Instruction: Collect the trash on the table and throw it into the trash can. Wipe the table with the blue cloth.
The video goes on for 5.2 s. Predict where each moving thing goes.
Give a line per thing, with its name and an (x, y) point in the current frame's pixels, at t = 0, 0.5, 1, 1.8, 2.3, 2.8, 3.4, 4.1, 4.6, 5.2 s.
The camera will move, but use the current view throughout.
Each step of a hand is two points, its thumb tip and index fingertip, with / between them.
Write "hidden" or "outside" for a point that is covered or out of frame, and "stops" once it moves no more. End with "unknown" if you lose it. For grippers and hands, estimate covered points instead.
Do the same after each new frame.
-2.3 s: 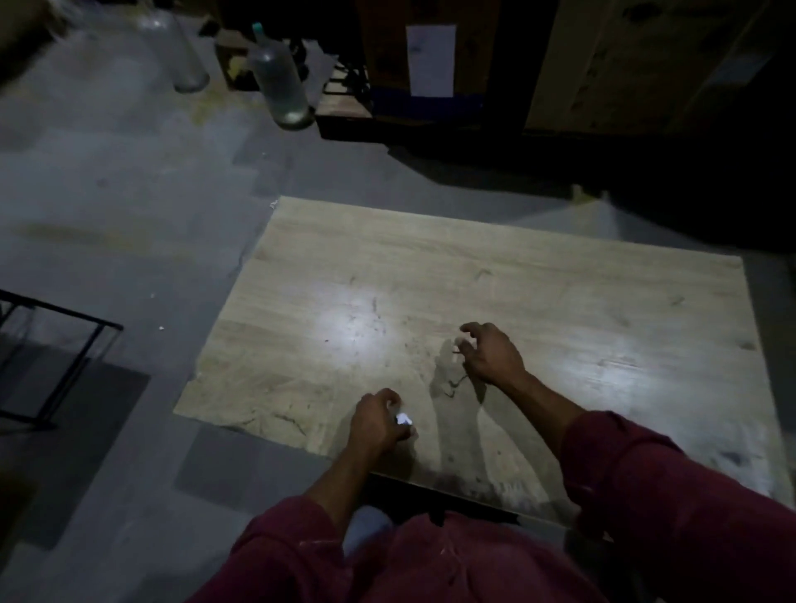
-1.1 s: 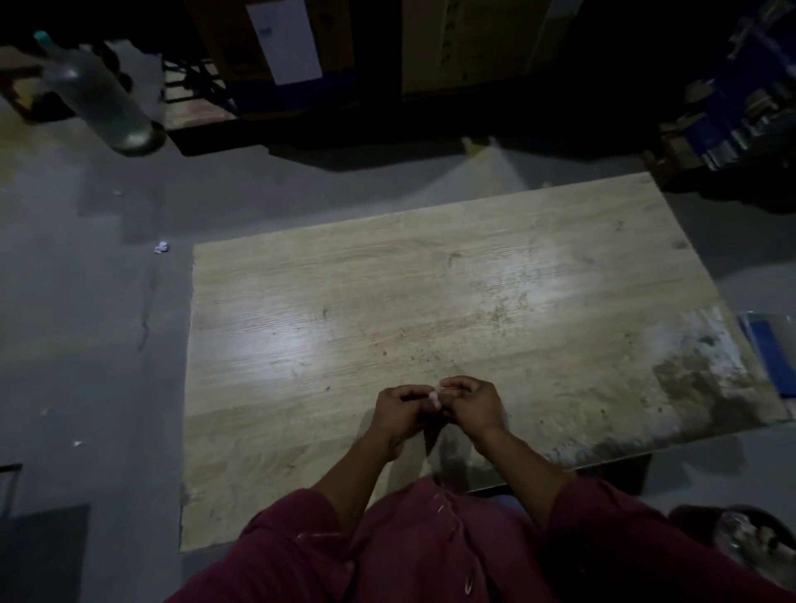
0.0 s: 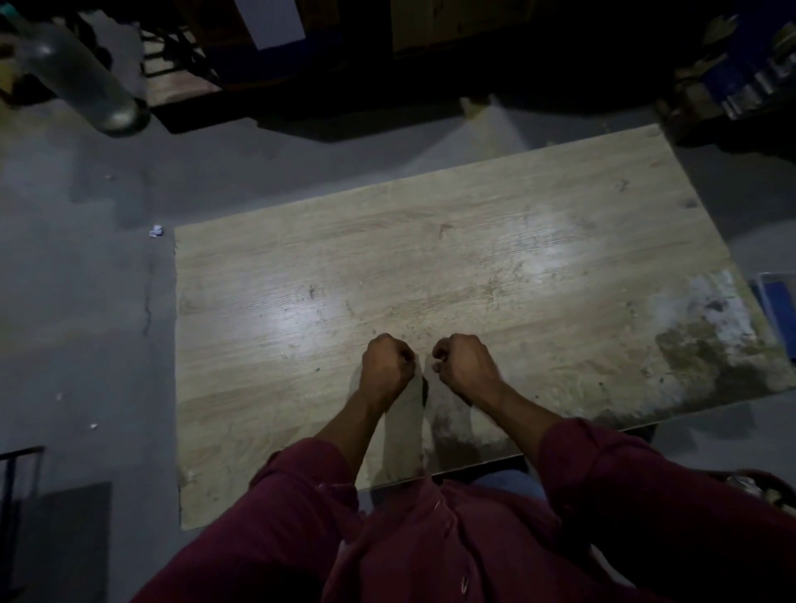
crumpled white paper scrap: (402, 363) (400, 371) (507, 359) hidden hidden hidden hidden hidden hidden hidden
small thin brownish scrap: (437, 362) (413, 359) (526, 374) hidden hidden hidden hidden hidden hidden hidden
blue cloth: (784, 316) (784, 316) (784, 316) (784, 316) (784, 316) (784, 316) (784, 316) (784, 316) (779, 316) outside
left hand: (410, 364)/(412, 360) (400, 358)/(393, 345) (512, 364)/(513, 361) outside outside outside (786, 509)/(795, 516) outside (784, 338)/(777, 330) outside/(788, 302)
right hand: (436, 365)/(437, 352) (413, 368)/(408, 354) (503, 379)/(510, 359) outside outside outside outside outside outside outside

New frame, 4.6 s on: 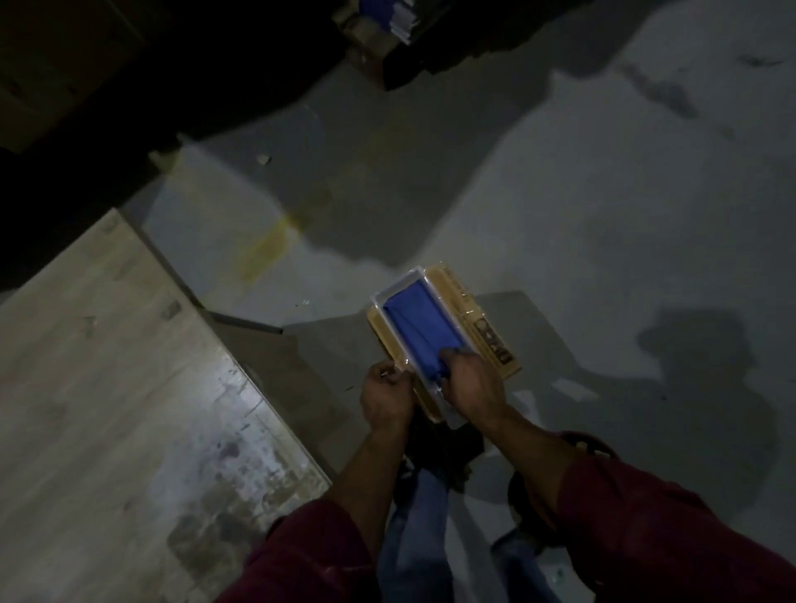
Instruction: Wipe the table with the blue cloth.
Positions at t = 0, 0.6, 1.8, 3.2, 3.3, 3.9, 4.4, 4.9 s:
blue cloth: (423, 327) (421, 324) (44, 569) (319, 493) (297, 511) (286, 476) (264, 442) (227, 399)
left hand: (409, 375)/(399, 368) (419, 354)/(383, 338) outside outside/(82, 583) outside/(77, 579) outside/(36, 534) (156, 580)/(35, 526) (144, 509)/(34, 430)
right hand: (446, 380)/(444, 372) (438, 339)/(436, 331) outside (257, 555)/(294, 482) (215, 595)/(250, 506) (243, 574)/(219, 497) (217, 525)/(195, 452) (179, 476)/(144, 417)

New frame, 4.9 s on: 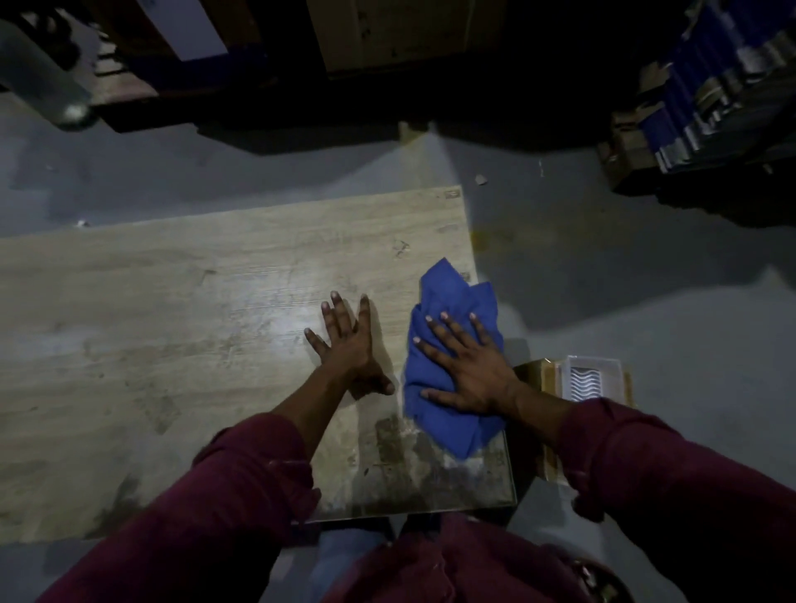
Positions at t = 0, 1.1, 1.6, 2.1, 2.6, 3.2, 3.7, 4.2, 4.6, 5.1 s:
blue cloth: (454, 358) (434, 301) (402, 248) (355, 237) (418, 227) (402, 241) (301, 261) (439, 282) (311, 308) (422, 339)
left hand: (400, 395)/(360, 297) (396, 391)/(355, 293) (396, 389)/(355, 291) (395, 386)/(352, 296) (275, 312)/(241, 275) (253, 308)/(238, 281) (245, 310)/(230, 286) (245, 314)/(236, 291) (244, 315)/(236, 290) (238, 318)/(234, 289)
right hand: (426, 391)/(422, 336) (411, 313)/(404, 275) (380, 261)/(376, 224) (318, 246)/(335, 211) (388, 211)/(422, 195) (362, 243)/(394, 211) (262, 271)/(283, 238) (405, 275)/(430, 247) (270, 315)/(294, 272) (387, 337)/(409, 299)

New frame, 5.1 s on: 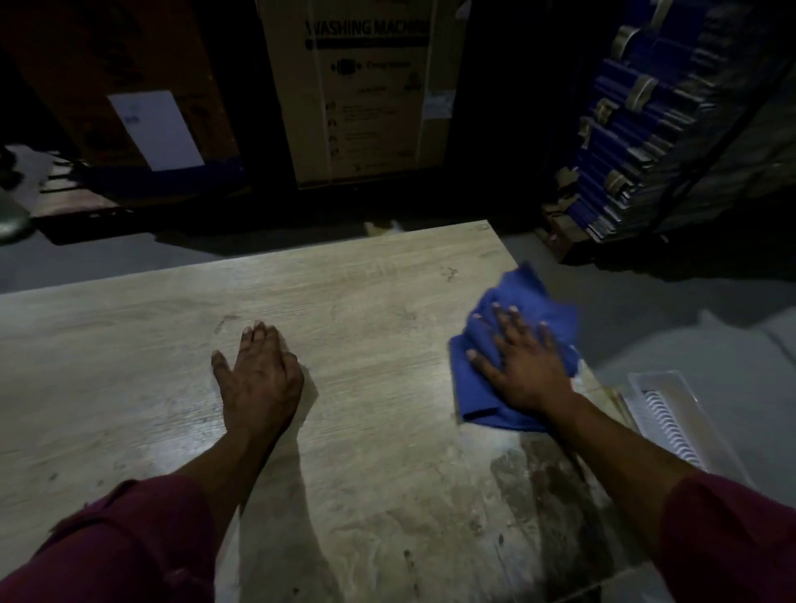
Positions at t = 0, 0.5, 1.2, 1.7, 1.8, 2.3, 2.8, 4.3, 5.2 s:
blue cloth: (512, 351) (396, 380) (578, 458) (401, 520) (382, 574) (592, 549) (371, 534) (341, 407) (323, 267)
left hand: (285, 355)/(267, 330) (277, 360)/(268, 332) (277, 420)/(262, 393) (247, 515)/(227, 474) (247, 514)/(227, 474) (240, 513)/(226, 471) (221, 523)/(220, 474) (230, 392)/(221, 370) (228, 389)/(220, 367)
right hand: (475, 353)/(481, 314) (348, 388)/(369, 345) (535, 435)/(569, 396) (340, 561)/(357, 486) outside/(331, 558) (537, 505)/(579, 488) outside/(318, 536) (304, 467)/(295, 401) (282, 256)/(304, 242)

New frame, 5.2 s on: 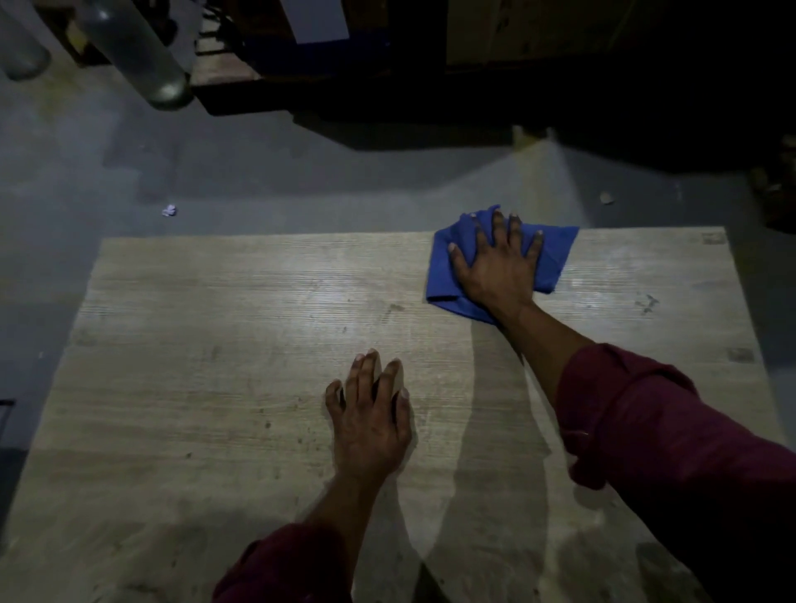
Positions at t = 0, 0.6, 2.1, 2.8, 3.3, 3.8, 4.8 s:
blue cloth: (495, 264) (466, 360) (387, 264) (481, 317) (362, 326) (433, 346) (342, 374)
left hand: (398, 393)/(389, 364) (394, 402)/(391, 376) (255, 322)/(246, 293) stops
right hand: (456, 247)/(478, 224) (417, 388)/(432, 341) (344, 249)/(383, 229) (440, 285)/(483, 281) (328, 349)/(336, 306) (393, 312)/(438, 304) (293, 373)/(324, 336)

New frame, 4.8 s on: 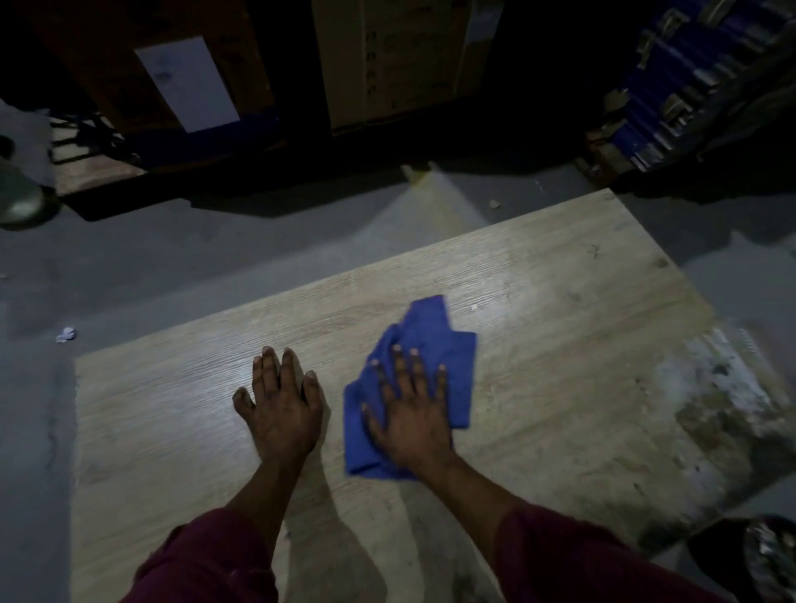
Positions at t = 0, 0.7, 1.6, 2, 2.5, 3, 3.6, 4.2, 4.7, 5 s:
blue cloth: (413, 385) (513, 433) (537, 542) (531, 541) (478, 575) (469, 551) (426, 502) (412, 453) (373, 519) (376, 406)
left hand: (306, 375)/(285, 357) (385, 563)/(352, 521) outside/(377, 587) outside outside (267, 591)/(235, 543) (284, 574)/(221, 533) (285, 571)/(222, 534) (285, 569)/(221, 532) (285, 567)/(221, 527)
right hand: (367, 404)/(381, 360) (459, 433)/(488, 394) (481, 570)/(498, 508) outside/(499, 570) outside/(436, 543) (407, 577)/(434, 511) (387, 566)/(387, 494) (376, 509)/(377, 449) (375, 587)/(341, 530) (330, 455)/(343, 395)

